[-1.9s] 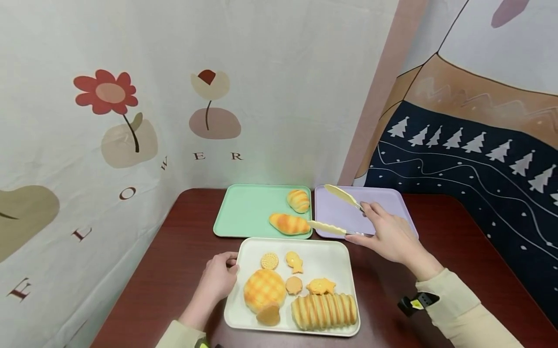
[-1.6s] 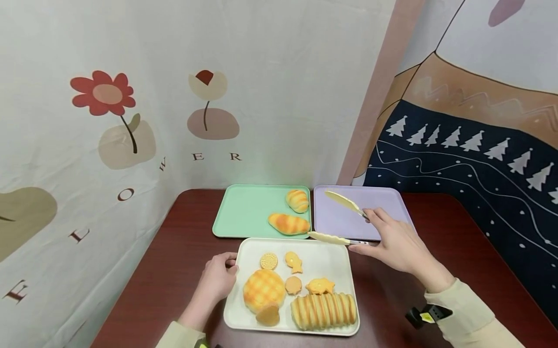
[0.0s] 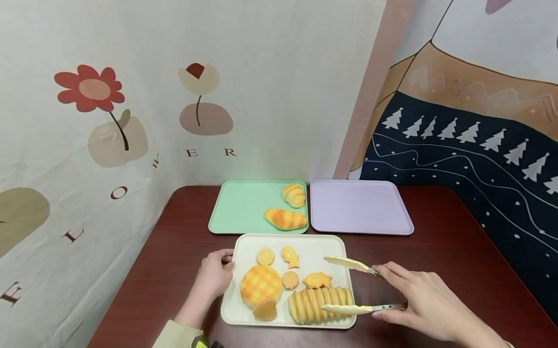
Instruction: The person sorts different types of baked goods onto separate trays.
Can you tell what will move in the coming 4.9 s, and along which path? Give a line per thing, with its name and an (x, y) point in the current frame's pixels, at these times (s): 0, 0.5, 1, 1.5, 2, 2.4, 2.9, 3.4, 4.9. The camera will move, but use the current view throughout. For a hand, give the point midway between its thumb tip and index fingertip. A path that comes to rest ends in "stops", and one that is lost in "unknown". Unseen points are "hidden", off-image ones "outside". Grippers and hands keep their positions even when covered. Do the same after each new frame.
yellow-tipped metal tongs: (368, 289) (368, 299) (372, 303) (372, 302) (372, 302) (373, 299) (374, 290) (371, 276) (342, 225)
long striped bread roll: (320, 304) (320, 304) (320, 304) (321, 303) (322, 304) (320, 299) (320, 289) (317, 274) (295, 222)
right hand: (365, 293) (364, 304) (369, 308) (371, 309) (373, 309) (374, 306) (375, 298) (372, 283) (341, 230)

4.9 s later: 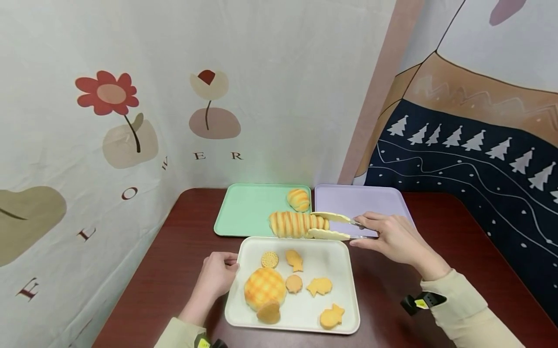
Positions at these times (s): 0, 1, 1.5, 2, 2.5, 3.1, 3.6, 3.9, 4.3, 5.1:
yellow-tipped metal tongs: (345, 228) (319, 210) (309, 206) (302, 203) (295, 199) (290, 198) (287, 198) (287, 198) (287, 198) (296, 194)
long striped bread roll: (299, 224) (278, 206) (270, 201) (264, 198) (260, 195) (259, 194) (257, 196) (258, 197) stops
right hand: (345, 234) (317, 216) (308, 209) (299, 208) (293, 201) (287, 200) (284, 201) (283, 200) (285, 202) (293, 199)

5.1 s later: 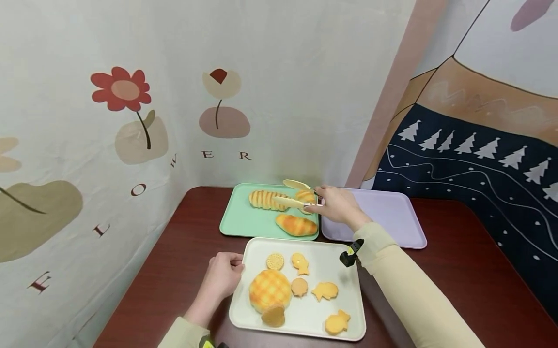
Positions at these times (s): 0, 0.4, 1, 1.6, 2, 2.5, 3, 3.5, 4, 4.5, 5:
yellow-tipped metal tongs: (304, 196) (312, 203) (320, 229) (318, 257) (313, 273) (307, 281) (306, 283) (306, 281) (310, 263) (313, 242) (308, 226)
round crosshatched bun: (270, 290) (270, 290) (270, 290) (270, 290) (270, 290) (270, 290) (269, 289) (270, 288) (273, 268) (275, 246) (273, 228)
right hand: (301, 201) (310, 209) (319, 236) (314, 260) (310, 276) (304, 285) (303, 289) (306, 289) (309, 271) (311, 247) (307, 231)

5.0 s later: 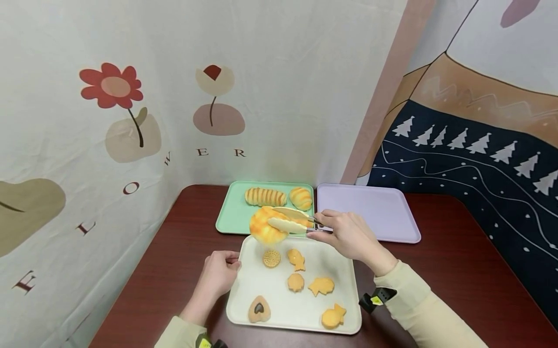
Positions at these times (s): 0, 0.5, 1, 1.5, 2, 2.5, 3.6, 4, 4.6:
yellow-tipped metal tongs: (304, 223) (299, 216) (293, 212) (285, 215) (281, 214) (275, 213) (288, 211) (319, 219) (344, 241)
round crosshatched bun: (269, 225) (265, 218) (262, 214) (258, 219) (255, 218) stops
right hand: (303, 228) (297, 222) (290, 219) (282, 222) (280, 224) (273, 222) (287, 214) (315, 224) (342, 247)

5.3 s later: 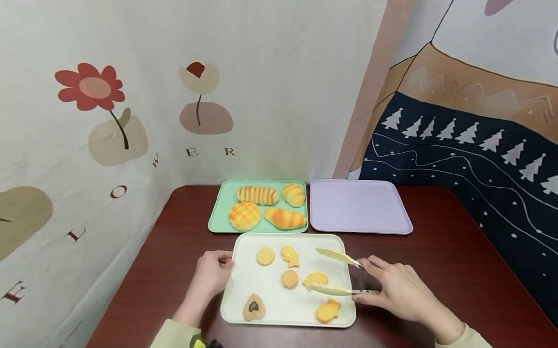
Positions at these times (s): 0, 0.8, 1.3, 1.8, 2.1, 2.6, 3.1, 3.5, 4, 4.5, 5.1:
yellow-tipped metal tongs: (349, 276) (348, 284) (349, 285) (352, 281) (355, 274) (363, 256) (370, 242) (375, 233) (378, 227) (380, 225) (382, 226)
fish-shaped cookie: (316, 280) (316, 280) (316, 280) (319, 276) (321, 268) (329, 248) (339, 231) (346, 222) (351, 216) (355, 214) (357, 216)
right hand: (348, 281) (347, 292) (347, 292) (351, 289) (354, 281) (361, 263) (369, 246) (374, 238) (378, 232) (379, 229) (382, 230)

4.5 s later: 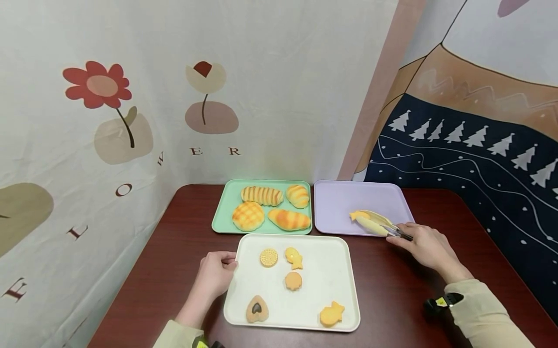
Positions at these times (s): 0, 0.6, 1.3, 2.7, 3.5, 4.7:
yellow-tipped metal tongs: (385, 228) (388, 229) (394, 227) (352, 261) (329, 284) (323, 290)
right hand: (385, 233) (388, 233) (391, 243) (350, 274) (332, 297) (330, 304)

